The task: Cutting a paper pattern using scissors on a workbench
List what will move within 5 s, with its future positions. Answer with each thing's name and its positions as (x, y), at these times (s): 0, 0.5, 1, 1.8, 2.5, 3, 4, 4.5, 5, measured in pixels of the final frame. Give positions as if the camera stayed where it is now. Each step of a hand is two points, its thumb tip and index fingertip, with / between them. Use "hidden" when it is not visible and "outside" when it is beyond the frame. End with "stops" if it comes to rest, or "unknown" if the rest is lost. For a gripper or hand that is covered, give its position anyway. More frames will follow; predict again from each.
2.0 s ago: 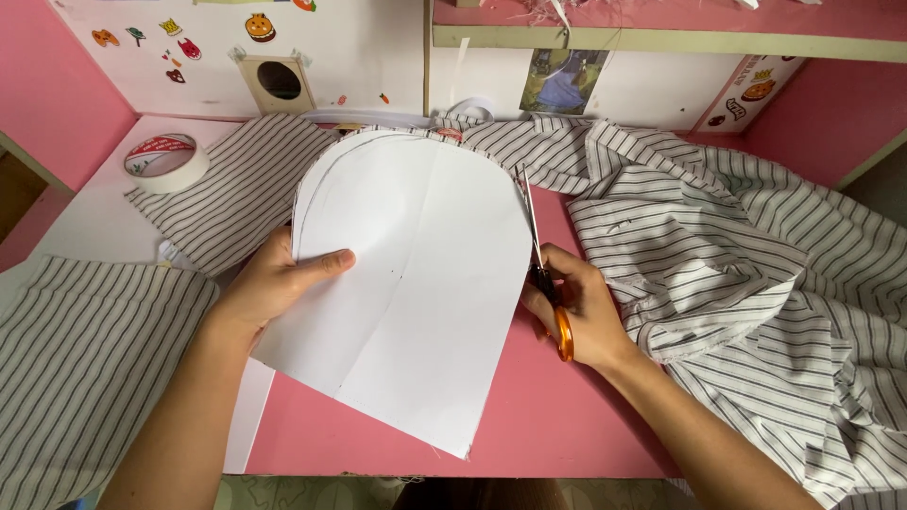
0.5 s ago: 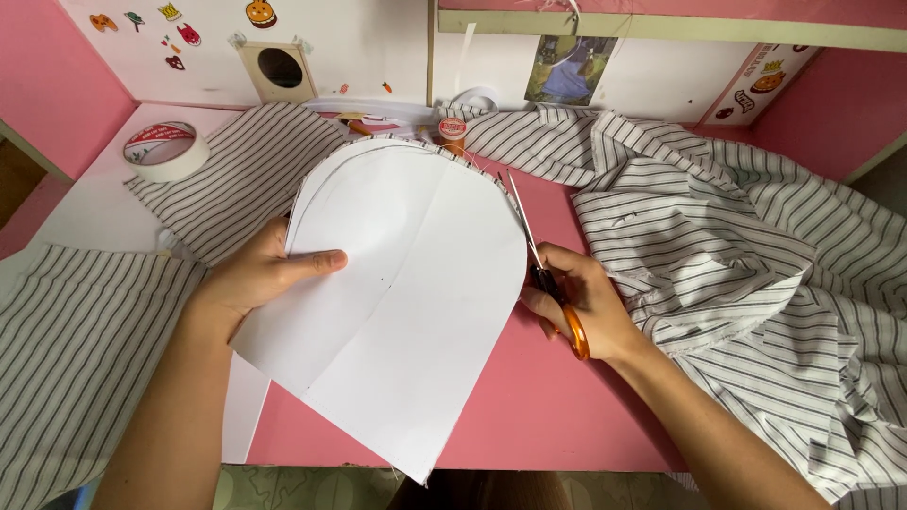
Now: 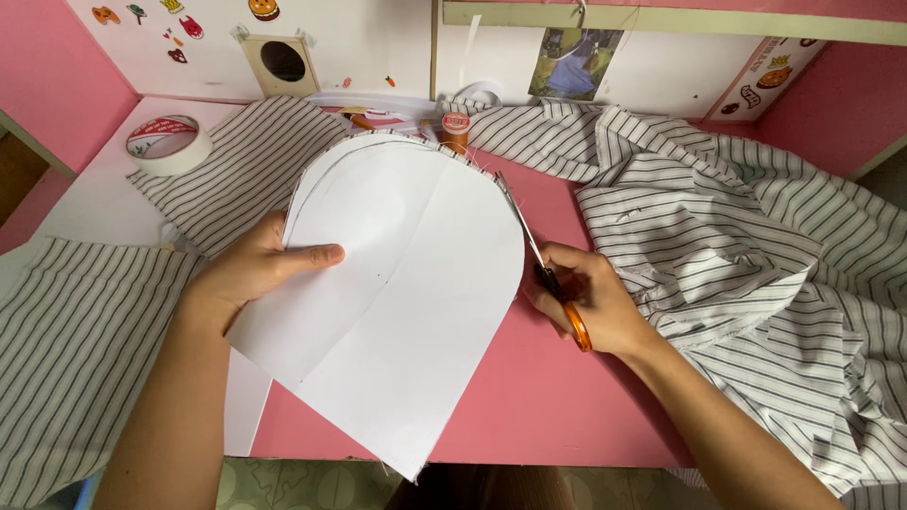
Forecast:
white paper pattern backed with striped fabric: (385, 288) (375, 295) (378, 303) (371, 307) (365, 325) (368, 328) (359, 332) (366, 344) (367, 348)
orange-handled scissors: (543, 268) (538, 274) (536, 276) (537, 280) (536, 290) (535, 289) (533, 290) (530, 297) (524, 295)
left hand: (337, 257)/(349, 239) (323, 265)/(337, 244) (329, 263)/(347, 244) (320, 274)/(340, 253) (315, 279)/(336, 261) (323, 281)/(341, 269) (328, 285)/(344, 281) (333, 296)/(343, 297) (338, 297)/(344, 305)
right hand: (535, 297)/(534, 288) (524, 300)/(525, 295) (516, 305)/(514, 295) (535, 308)/(526, 297) (534, 322)/(527, 311) (524, 320)/(522, 313) (534, 322)/(532, 309) (527, 327)/(522, 321) (524, 324)/(517, 313)

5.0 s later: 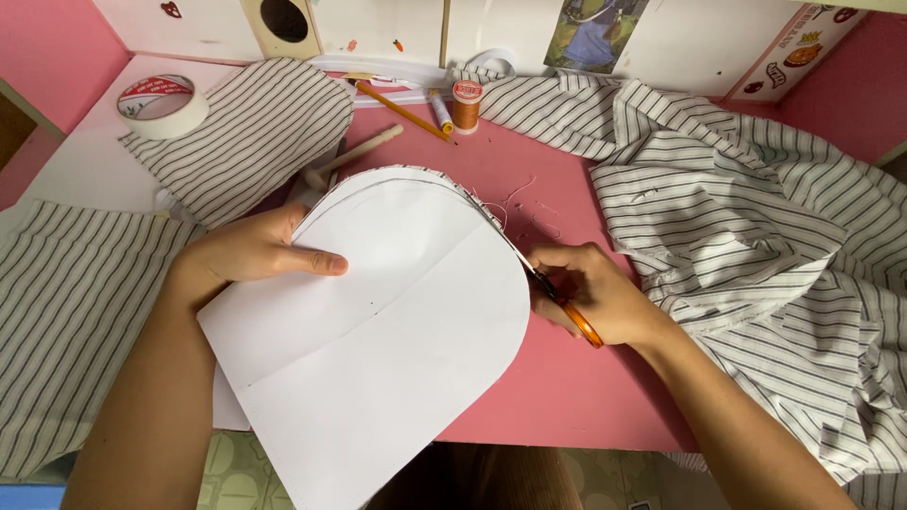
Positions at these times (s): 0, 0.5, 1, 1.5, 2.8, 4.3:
white paper pattern backed with striped fabric: (373, 324) (372, 329) (375, 339) (374, 339) (373, 344) (368, 364)
left hand: (343, 270)/(349, 279) (343, 274)/(350, 281) (352, 281)/(353, 289) (349, 282)/(347, 287) (354, 285)/(347, 285) (347, 289)/(321, 279)
right hand: (535, 304)/(528, 293) (533, 307)/(530, 302) (524, 319)/(516, 307) (520, 309)/(515, 300) (517, 308)/(513, 299) (521, 314)/(523, 311)

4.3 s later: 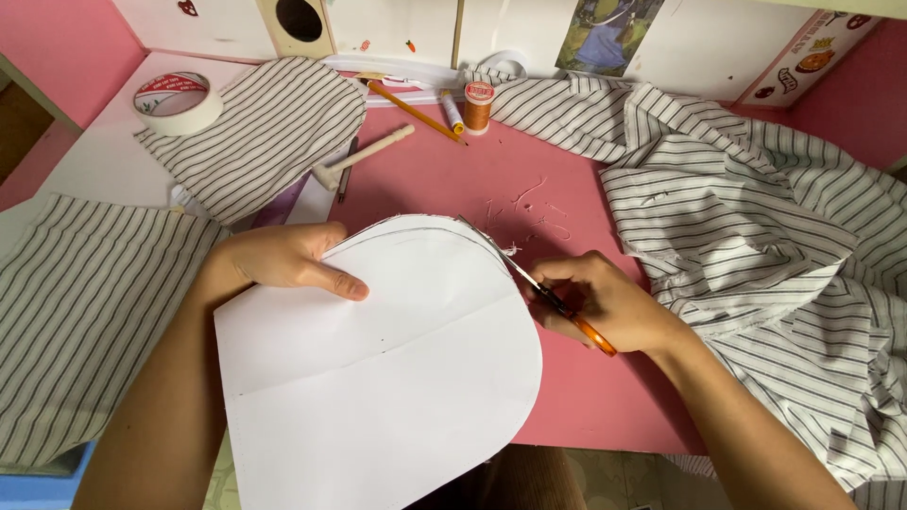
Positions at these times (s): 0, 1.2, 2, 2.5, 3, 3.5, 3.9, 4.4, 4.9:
white paper pattern backed with striped fabric: (380, 361) (413, 214) (413, 239) (397, 241) (392, 246) (400, 260) stops
orange-handled scissors: (539, 288) (601, 224) (586, 236) (578, 242) (578, 248) (573, 249) stops
left hand: (361, 286)/(335, 276) (348, 183)/(340, 182) (361, 190)/(354, 197) (346, 192)/(342, 197) (343, 192)/(338, 198) (356, 203)/(351, 208) (353, 205)/(348, 209) (356, 206)/(348, 214) (358, 209)/(350, 217)
right hand: (533, 314)/(536, 311) (583, 238)/(581, 247) (570, 267)/(566, 254) (567, 275)/(564, 265) (564, 279)/(564, 271) (560, 276)/(554, 266) (553, 281)/(549, 268) stops

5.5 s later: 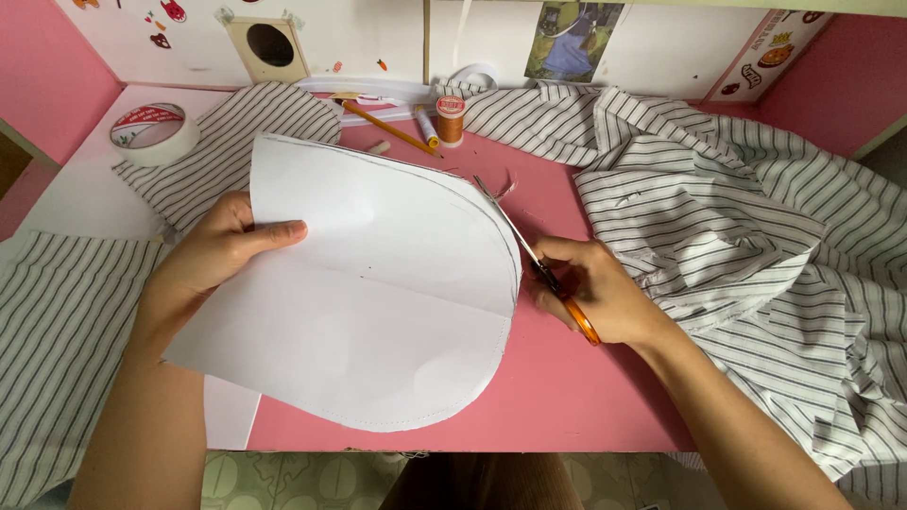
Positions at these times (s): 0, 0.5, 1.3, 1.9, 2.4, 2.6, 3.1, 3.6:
white paper pattern backed with striped fabric: (357, 282) (361, 287) (358, 292) (356, 304) (357, 311) (357, 312) (347, 323) (345, 333)
orange-handled scissors: (540, 266) (545, 269) (538, 272) (537, 280) (531, 282) (530, 281) (532, 288) (524, 296)
left hand: (306, 230)/(324, 215) (310, 233)/(329, 214) (309, 236)/(320, 236) (310, 242)/(323, 239) (313, 249)/(330, 244) (312, 249)/(329, 243) (311, 253)/(320, 255) (313, 261)/(327, 255)
right hand: (549, 292)/(548, 293) (546, 301)/(533, 300) (556, 305)/(551, 302) (533, 309)/(531, 311) (538, 310)/(525, 311) (549, 311)/(538, 312) (527, 321)/(532, 324) (520, 322)/(532, 329)

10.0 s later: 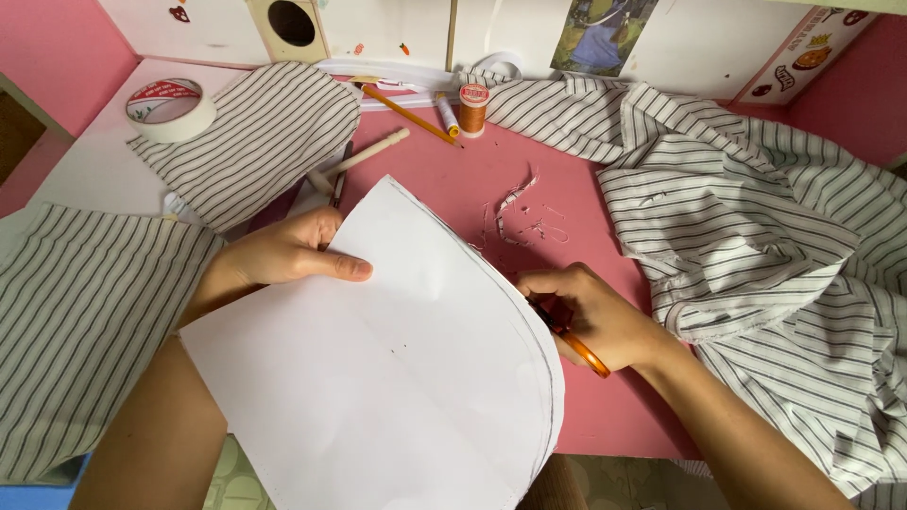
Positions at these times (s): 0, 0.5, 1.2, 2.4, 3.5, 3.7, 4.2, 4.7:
white paper pattern backed with striped fabric: hidden (391, 364) (403, 381) (414, 386) (414, 393) (416, 394) (429, 351) (431, 350)
orange-handled scissors: (536, 307) (535, 309) (533, 309) (524, 304) (524, 305) (519, 304) (565, 227) (574, 221)
right hand: (515, 334)/(522, 328) (515, 335)/(523, 324) (501, 341)/(518, 327) (494, 335)/(509, 319) (493, 328)/(504, 322) (489, 331)/(504, 317) (534, 249)/(540, 257) (552, 259)/(543, 237)

